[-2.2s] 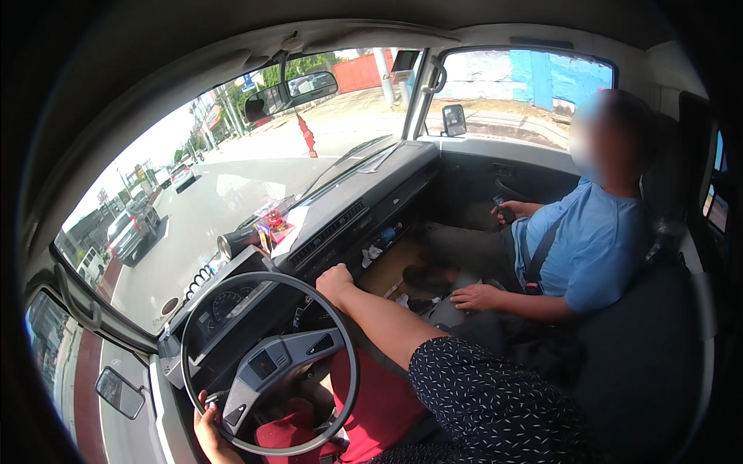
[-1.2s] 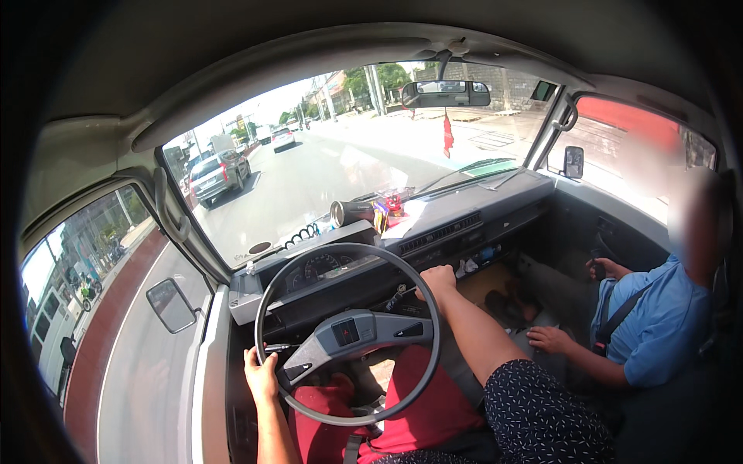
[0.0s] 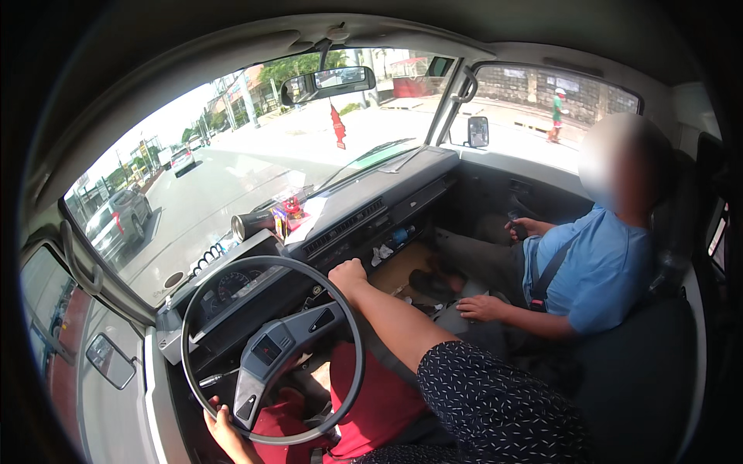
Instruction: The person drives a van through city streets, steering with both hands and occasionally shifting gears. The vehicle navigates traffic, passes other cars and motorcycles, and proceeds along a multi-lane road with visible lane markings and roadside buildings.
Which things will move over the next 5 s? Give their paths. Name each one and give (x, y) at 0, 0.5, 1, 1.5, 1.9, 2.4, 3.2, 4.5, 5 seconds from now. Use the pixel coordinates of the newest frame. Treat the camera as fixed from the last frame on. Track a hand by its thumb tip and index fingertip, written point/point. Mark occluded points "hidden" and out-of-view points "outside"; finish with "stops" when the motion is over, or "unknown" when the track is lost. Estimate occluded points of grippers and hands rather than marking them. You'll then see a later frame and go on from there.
left hand: (222, 407)/(212, 396) (229, 408)/(220, 398) (218, 407)/(211, 397) (219, 408)/(210, 399) (221, 399)/(211, 388) (220, 403)/(210, 383) (215, 397)/(210, 379) (209, 395)/(211, 381) (232, 411)/(212, 391)

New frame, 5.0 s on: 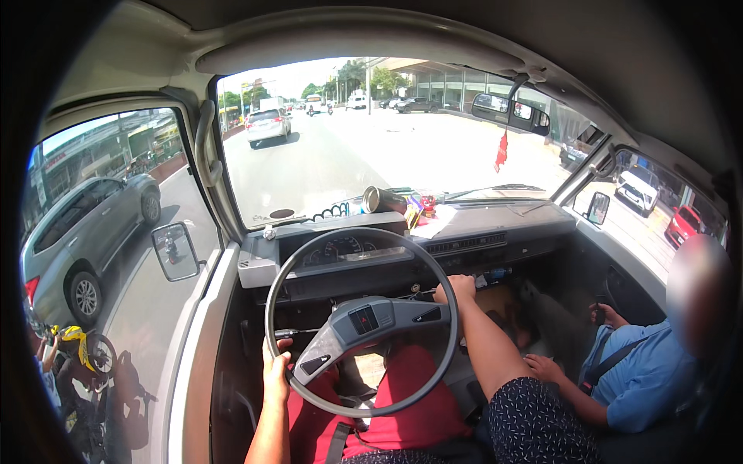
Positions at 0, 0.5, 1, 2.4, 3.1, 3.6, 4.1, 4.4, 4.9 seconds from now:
left hand: (287, 357)/(274, 330) (288, 360)/(275, 333) (291, 365)/(287, 346) (354, 410)/(374, 407) (317, 399)/(338, 382) (321, 395)/(348, 381) (367, 406)/(392, 403) (362, 405)/(385, 401) (353, 404)/(375, 399)

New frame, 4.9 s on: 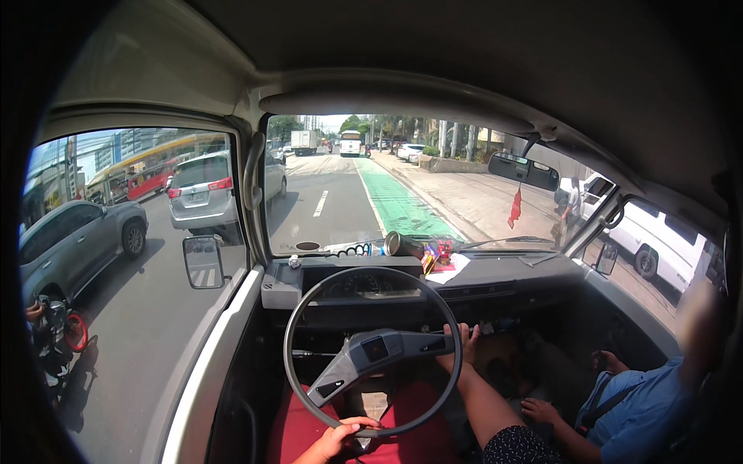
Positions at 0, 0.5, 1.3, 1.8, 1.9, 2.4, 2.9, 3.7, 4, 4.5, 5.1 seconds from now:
thin black gear shift lever: (443, 332) (445, 334) (444, 334) (444, 333) (445, 334) (445, 334) (444, 334) (438, 335) (443, 334) (451, 332) (465, 349)
left hand: (354, 426)/(375, 425) (356, 430)/(377, 426) (358, 432)/(380, 428) (360, 432)/(380, 428) (361, 431)/(381, 428) (359, 428)/(375, 422) (310, 395)/(314, 390) (307, 336)/(299, 332) (303, 344)/(303, 348) (316, 397)/(314, 393) (342, 417)/(359, 404)
right hand: (442, 341)/(447, 327) (440, 345)/(448, 328) (444, 344)/(449, 328) (445, 342)/(451, 328) (445, 342)/(450, 328) (444, 342)/(451, 327) (442, 343)/(450, 327) (446, 341)/(454, 325) (444, 342)/(452, 327) (444, 342)/(452, 327) (467, 337)/(462, 346)

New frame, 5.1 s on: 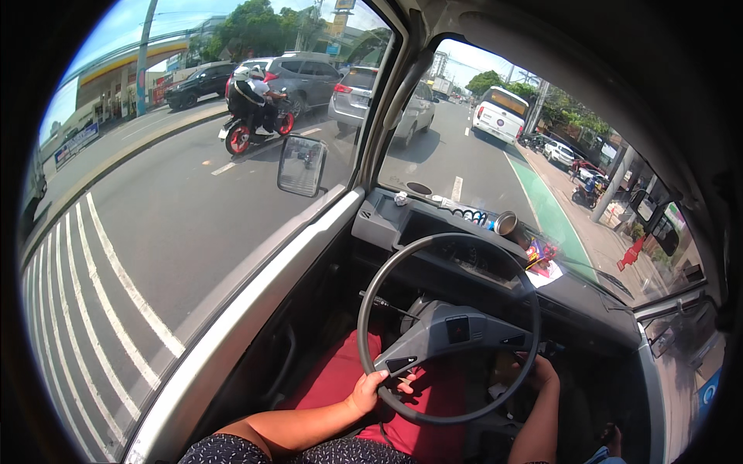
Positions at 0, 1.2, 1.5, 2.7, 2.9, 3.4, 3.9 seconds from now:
gray two-spoke steering wheel: (454, 329) (457, 333) (461, 335) (456, 332) (456, 334) (463, 335) (473, 339)
thin black gear shift lever: (518, 357) (513, 372) (519, 374) (532, 373) stops
left hand: (384, 372)/(405, 365) (388, 380)/(407, 371) (393, 386)/(411, 375) (417, 405)/(427, 410) (412, 404)/(423, 406) (410, 392)/(415, 384) (413, 390)/(412, 382)
right hand: (526, 348)/(516, 353) (521, 374)/(510, 368) (522, 373)/(511, 368) (513, 367)/(504, 363) (514, 368)/(504, 364) (520, 368)/(509, 364) (526, 369)/(515, 364)

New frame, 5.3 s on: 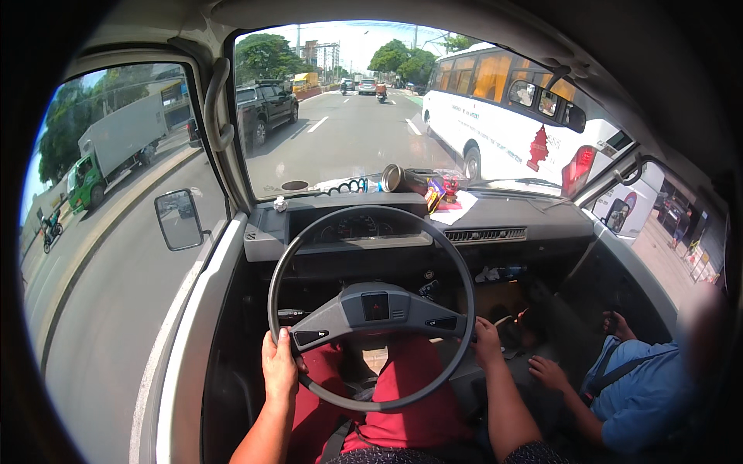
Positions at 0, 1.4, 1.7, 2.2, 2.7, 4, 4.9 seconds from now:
gray two-spoke steering wheel: (374, 307) (372, 308) (372, 307) (370, 307) (366, 307) (349, 306) (345, 305)
thin black gear shift lever: (455, 333) (455, 333) (442, 318) (435, 316) (436, 316) (430, 321) (424, 320)
left hand: (281, 328)/(290, 332) (285, 313)/(281, 296) (285, 317)/(282, 305) (310, 371)/(281, 351) (302, 369)/(274, 345) (255, 285)/(260, 258) (271, 244)/(275, 226)
right hand: (475, 319)/(464, 319) (478, 279)/(471, 279) (455, 310)/(461, 311) (446, 319)/(450, 320) (442, 320)/(446, 324) (429, 323)/(439, 331) unknown

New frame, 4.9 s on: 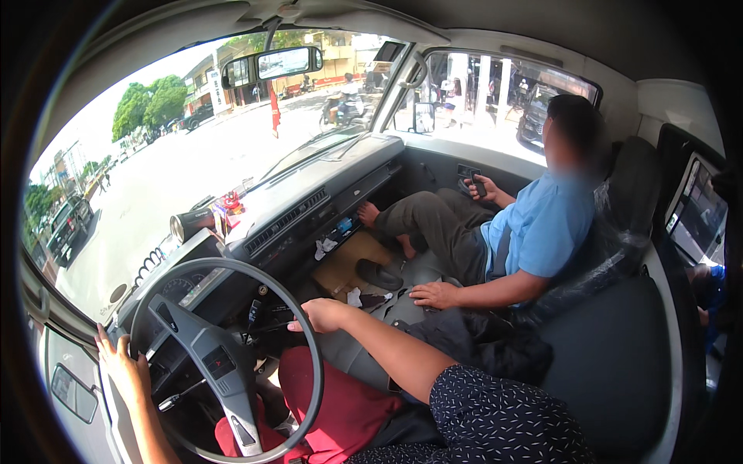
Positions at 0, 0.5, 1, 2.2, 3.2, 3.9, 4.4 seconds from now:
left hand: (132, 358)/(123, 340) (140, 347)/(131, 330) (146, 335)/(140, 323) (179, 411)/(153, 377) (355, 393)/(345, 355) (193, 273)/(179, 273) (158, 307)/(147, 306)

